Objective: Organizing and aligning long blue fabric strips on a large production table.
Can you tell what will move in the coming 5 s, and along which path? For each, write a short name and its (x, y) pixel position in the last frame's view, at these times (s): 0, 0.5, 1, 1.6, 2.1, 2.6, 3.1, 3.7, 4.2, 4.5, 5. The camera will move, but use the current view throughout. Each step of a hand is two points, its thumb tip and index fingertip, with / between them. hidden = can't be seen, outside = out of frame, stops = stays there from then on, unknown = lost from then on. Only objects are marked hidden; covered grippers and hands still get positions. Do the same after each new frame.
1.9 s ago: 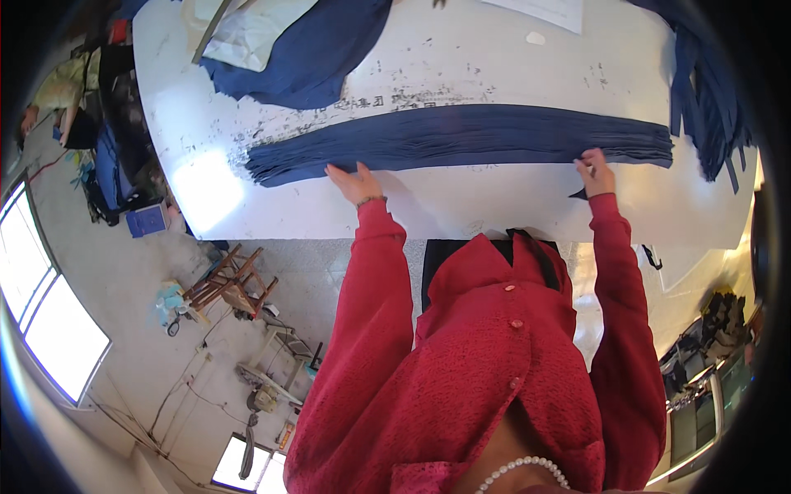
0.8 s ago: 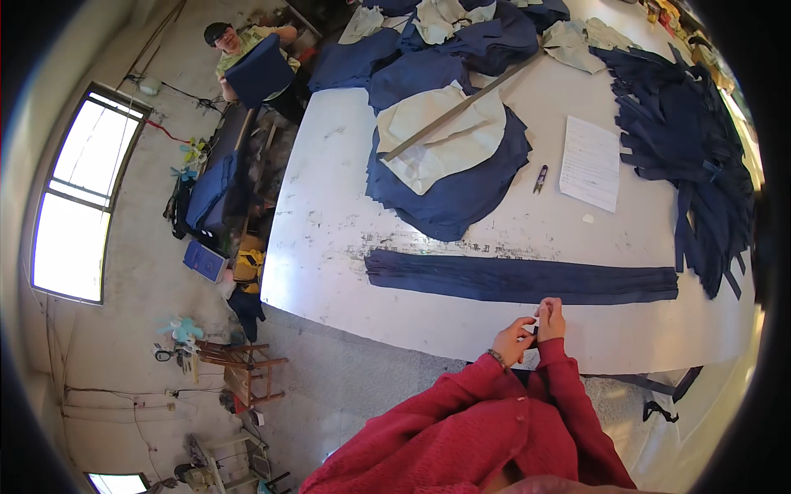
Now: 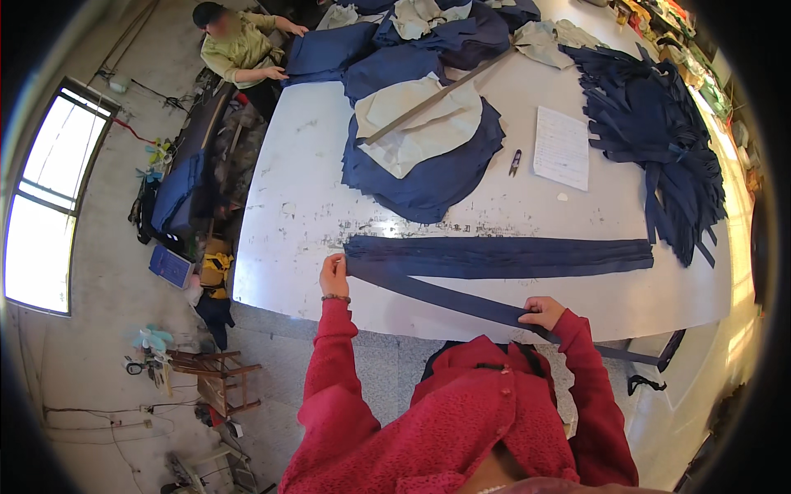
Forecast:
long blue fabric strip: (482, 309) (499, 319) (490, 306) (494, 314) (499, 318) (493, 303) (465, 286) (466, 317) (437, 300) (456, 300) (449, 305)
left hand: (347, 262)/(345, 257) (480, 308)/(478, 308) (417, 282)/(411, 282) (483, 311)/(488, 293) (492, 321)/(486, 319) (469, 308)/(462, 307) (396, 267)/(389, 279) (288, 267)/(279, 272) (497, 302)/(501, 291) (469, 296)/(469, 289) (510, 329)/(511, 315)
right hand: (521, 320)/(524, 318) (494, 315)/(497, 314) (532, 314)/(536, 315) (502, 316)/(506, 312) (507, 314)/(510, 314) (529, 299)/(532, 299) (552, 280)/(556, 282) (538, 326)/(539, 320) (512, 297)/(514, 300) (529, 307)/(531, 308) (524, 322)/(525, 322)

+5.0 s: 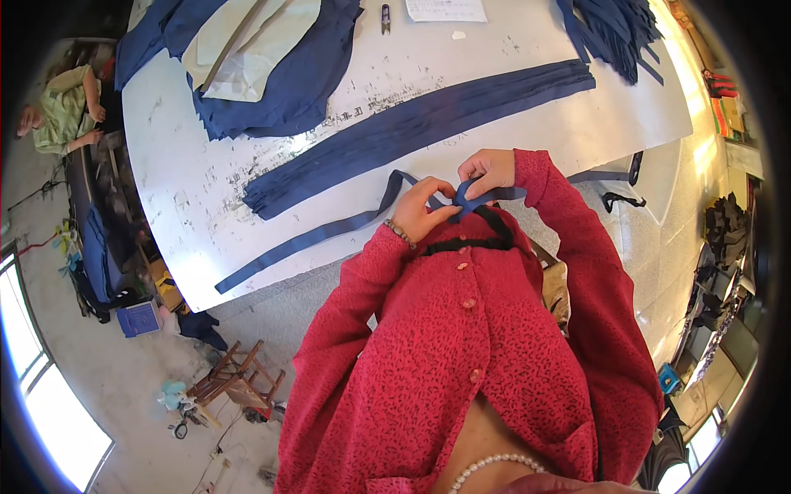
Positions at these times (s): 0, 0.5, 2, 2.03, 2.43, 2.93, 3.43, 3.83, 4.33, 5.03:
long blue fabric strip: (371, 215) (394, 200) (346, 229) (346, 228) (346, 231) (335, 233) (336, 233) (338, 232) (335, 233) (386, 186)
long blue fabric strip: hidden hidden hidden hidden hidden hidden hidden hidden (539, 172) (507, 196)
left hand: (455, 210)/(450, 193) (451, 212)/(442, 208) (434, 191)/(434, 189) (435, 191)/(436, 189) (441, 203)/(441, 202) (444, 214)/(441, 209) (443, 207)/(439, 204) (443, 204)/(438, 207) (405, 192)/(403, 196) (464, 187)/(457, 160)
right hand: (468, 197)/(471, 196) (471, 200)/(475, 197) (434, 168)/(436, 166) (433, 168)/(435, 167) (435, 179)/(446, 179) (446, 210)/(438, 208) (431, 189)/(431, 179) (424, 178)/(431, 186) (544, 129)/(541, 139) (493, 161)/(490, 149)

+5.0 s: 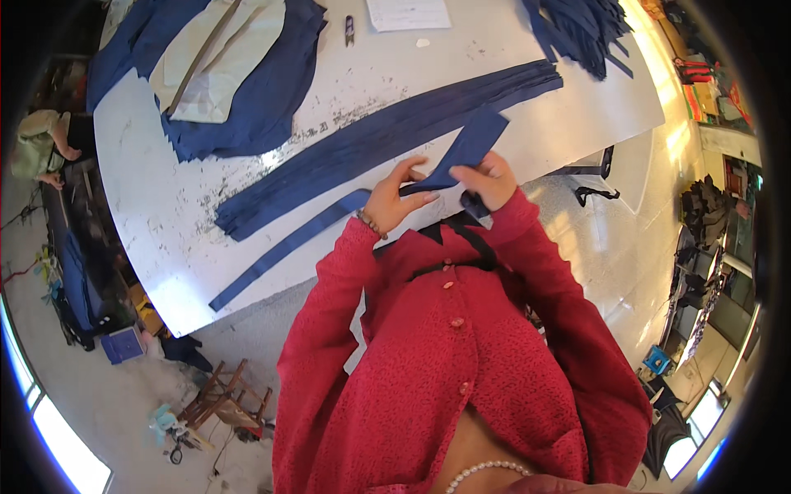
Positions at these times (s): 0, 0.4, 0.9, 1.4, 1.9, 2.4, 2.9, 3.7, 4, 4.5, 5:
long blue fabric strip: (352, 203) (416, 168) (401, 158) (398, 162) (372, 161) hidden hidden hidden hidden hidden hidden
long blue fabric strip: (475, 205) (543, 146) (545, 127) (557, 136) (494, 142) (414, 191) (353, 236) (367, 253) (408, 243) (405, 223) (422, 221)
left hand: (431, 198)/(423, 171) (325, 250)/(318, 255) (267, 247)/(261, 253) (263, 229)/(258, 229) (378, 201)/(364, 182) (404, 177)/(401, 173) (141, 306)/(138, 318) (320, 268)/(311, 267) (414, 246)/(415, 227) (387, 225)/(381, 222) (409, 225)/(407, 213)
right hand: (459, 171)/(455, 158) (552, 101)/(546, 102) (552, 97)/(547, 106) (562, 100)/(557, 108) (490, 109)/(490, 109) (392, 144)/(388, 132) (469, 214)/(471, 209) (448, 229)/(451, 226) (430, 240)/(434, 236) (451, 215)/(452, 211) (445, 214)/(446, 209)

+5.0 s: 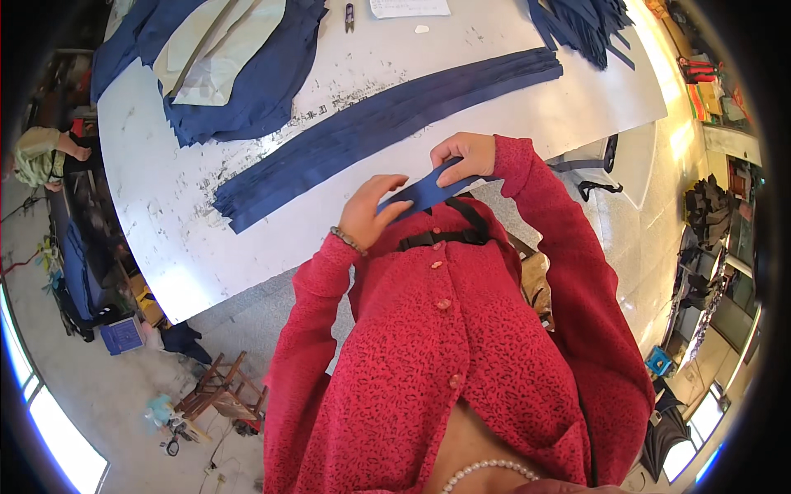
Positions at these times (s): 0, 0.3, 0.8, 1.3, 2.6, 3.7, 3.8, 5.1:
long blue fabric strip: (418, 195) (423, 190) (420, 194) (423, 193) (409, 198) (409, 220) (408, 221) (422, 160)
left hand: (404, 199)/(402, 188) (423, 195)/(422, 177) (421, 201)/(416, 186) (424, 201)/(417, 195) (403, 193)/(403, 190) (422, 200)/(416, 207) (422, 201)/(414, 210) (302, 243)/(298, 248)
right hand: (440, 186)/(442, 182) (437, 186)/(440, 183) (432, 190)/(434, 185) (427, 194)/(427, 186) (415, 170)/(419, 156) (406, 155)/(408, 168) (412, 149)/(411, 165) (554, 86)/(555, 91)

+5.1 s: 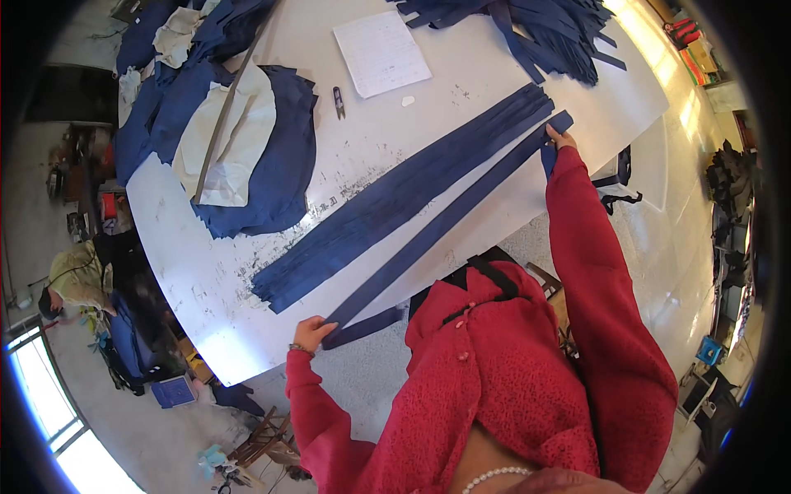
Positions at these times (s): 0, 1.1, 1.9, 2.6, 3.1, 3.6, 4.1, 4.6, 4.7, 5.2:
long blue fabric strip: (548, 158) (500, 174) (373, 284) (404, 316) (428, 309) (434, 299) (436, 292) (435, 294) (435, 294) (430, 307)
left hand: (333, 327)/(330, 330) (374, 254)/(362, 235) (216, 326)/(205, 319) (348, 339)/(348, 338) (417, 318)/(416, 310) (433, 299)/(426, 287) (433, 293)/(426, 289) (440, 303)/(430, 298) (439, 306)/(433, 302) (431, 294)/(428, 289)
right hand: (541, 124)/(544, 127) (502, 138)/(501, 144) (436, 276)/(444, 262) (457, 297)/(459, 288) (450, 306)/(452, 298) (453, 294)/(453, 288) (450, 292)/(449, 282) (444, 297)/(442, 284) (443, 298)/(441, 285) (420, 273)/(421, 267)

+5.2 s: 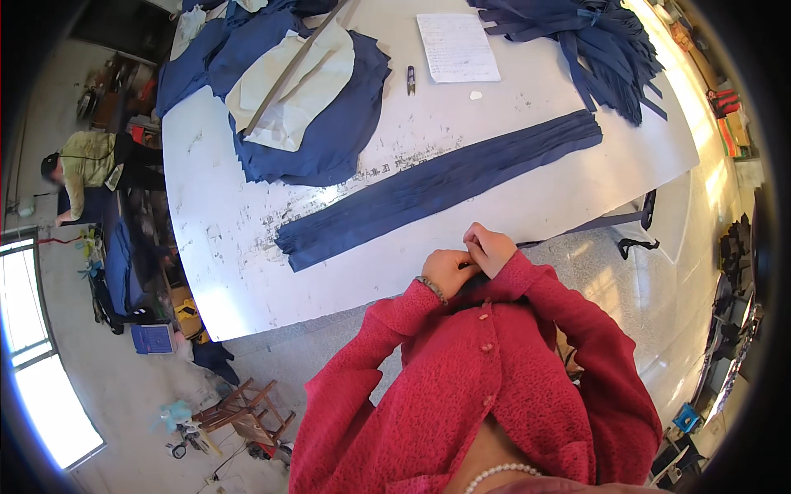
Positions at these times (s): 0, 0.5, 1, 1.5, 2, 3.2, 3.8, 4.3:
long blue fabric strip: (472, 283) (470, 290) (416, 264) (490, 235) (462, 214) hidden hidden hidden
long blue fabric strip: hidden hidden (576, 229) (531, 235) (586, 177) (486, 230) (456, 293) (453, 279)
left hand: (477, 270)/(473, 265) (476, 274)/(466, 283) (402, 248)/(400, 269) (475, 270)/(478, 264) (333, 281)/(325, 281) (424, 209)/(422, 206) (403, 290)/(401, 261) (310, 289)/(306, 291)
right hand: (471, 245)/(473, 240) (461, 248)/(466, 255) (575, 185)/(578, 189) (521, 191)/(513, 186) (592, 149)/(594, 160) (478, 203)/(474, 222) (456, 297)/(457, 284) (538, 279)/(537, 273)

